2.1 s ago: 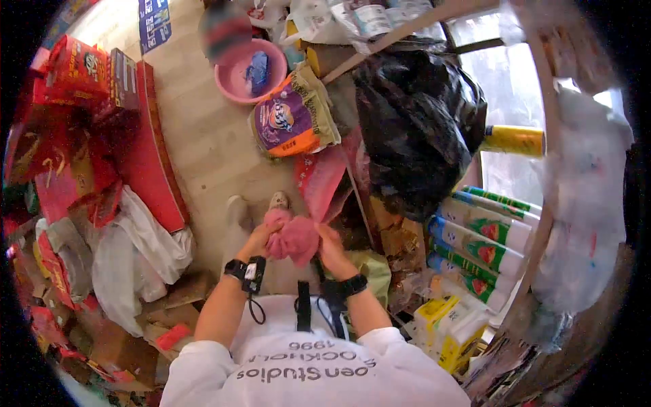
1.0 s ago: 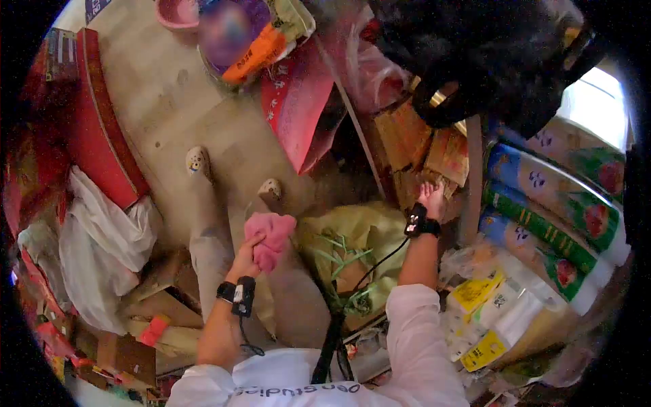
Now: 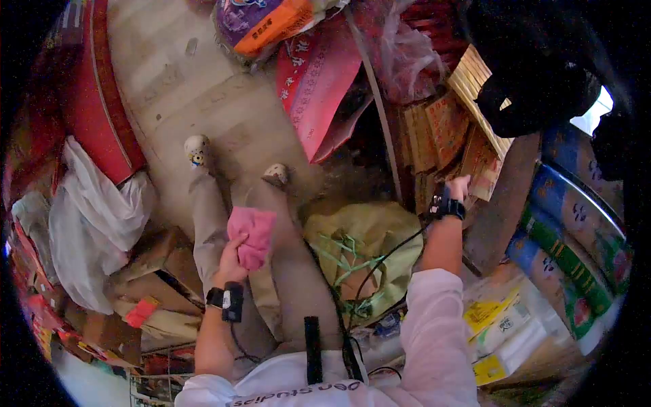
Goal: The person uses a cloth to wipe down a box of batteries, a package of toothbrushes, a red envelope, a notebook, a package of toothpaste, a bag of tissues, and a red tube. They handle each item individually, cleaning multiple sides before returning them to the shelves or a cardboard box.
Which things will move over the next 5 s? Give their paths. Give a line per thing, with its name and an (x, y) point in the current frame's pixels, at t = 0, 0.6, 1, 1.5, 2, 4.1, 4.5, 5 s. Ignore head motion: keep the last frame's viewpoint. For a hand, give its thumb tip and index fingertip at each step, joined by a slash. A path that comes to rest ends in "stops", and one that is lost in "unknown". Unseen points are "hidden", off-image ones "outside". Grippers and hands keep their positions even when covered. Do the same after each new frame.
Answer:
pink cloth: (251, 235) (259, 236) (261, 237) (266, 235) (264, 210) (178, 107) (164, 97) (76, 120)
gold package with red print: (480, 166) (479, 161) (464, 190) (467, 203) (339, 180) (160, 69) (78, 80) hidden
left hand: (244, 233)/(250, 227) (252, 233)/(259, 226) (254, 234)/(260, 228) (259, 230)/(265, 225) (252, 207)/(267, 196) (205, 112)/(212, 101) (179, 136)/(184, 95) (78, 132)/(85, 115)
right hand: (465, 168)/(454, 170) (459, 169)/(455, 165) (432, 207)/(429, 201) (430, 233)/(430, 227) (332, 262)/(342, 239) (251, 155)/(258, 126) (207, 136)/(212, 117) (87, 167)/(95, 142)

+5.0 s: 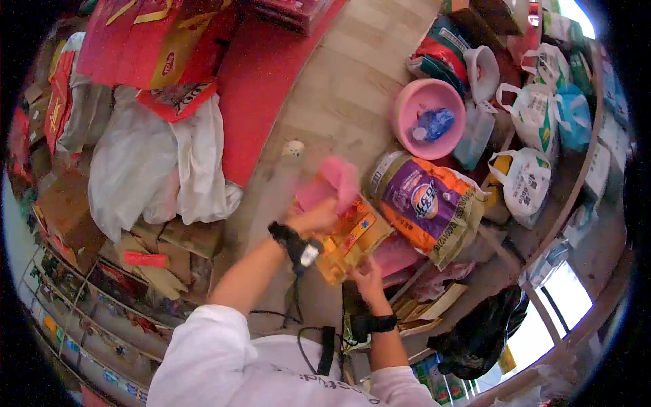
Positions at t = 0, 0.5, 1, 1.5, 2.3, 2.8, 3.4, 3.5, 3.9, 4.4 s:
pink cloth: (329, 186) (341, 177) (296, 156) (402, 262) (381, 224) (398, 276) (400, 288) (399, 291) (371, 245) (389, 281)
gold package with red print: (346, 234) (348, 218) (385, 217) (418, 239) (403, 279) (414, 270) (414, 282) (413, 285) (402, 293) (408, 269)
left hand: (337, 215)/(346, 208) (346, 210)/(357, 199) (302, 180)/(306, 166) (383, 280)/(404, 270) (375, 245)/(385, 228) (391, 299)/(405, 290) (390, 312)/(401, 303) (388, 314)/(400, 307) (366, 258)/(370, 242) (390, 263)/(405, 262)
right hand: (348, 266)/(354, 251) (360, 256)/(365, 246) (388, 267)/(395, 256) (405, 269)/(415, 259) (396, 303)/(402, 292) (401, 299)/(403, 291) (401, 306)/(403, 298) (402, 311)/(405, 303) (401, 323)/(403, 313) (397, 306)/(396, 296)

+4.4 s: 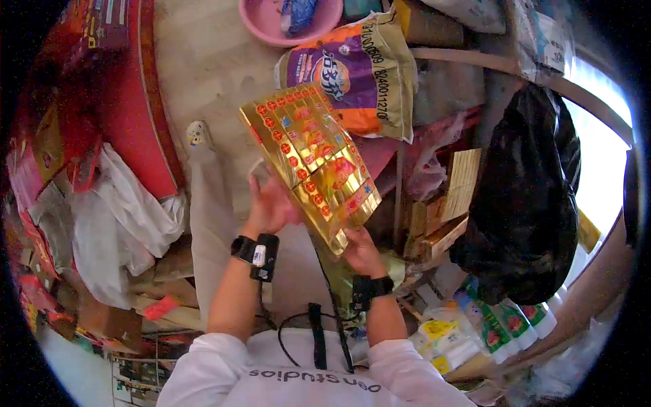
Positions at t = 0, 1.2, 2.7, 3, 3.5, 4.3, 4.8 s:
pink cloth: (278, 198) (260, 152) (276, 142) (281, 150) (275, 143) (287, 145) (243, 141)
gold package with red print: (313, 165) (449, 218) (459, 206) stops
long red tube: hidden hidden hidden hidden (447, 159) (369, 140) (258, 117)
left hand: (246, 172)/(292, 157) (242, 163)/(243, 161) (265, 152)/(264, 139) (272, 158)/(272, 149) (263, 154)/(263, 146) (272, 153)/(275, 145) (229, 138)/(244, 130)
right hand: (346, 228)/(343, 213) (455, 231)/(451, 224) (425, 157)/(429, 150) (422, 154)/(424, 151) (446, 164)/(438, 161) (375, 202)/(364, 198) (276, 197)/(271, 181)

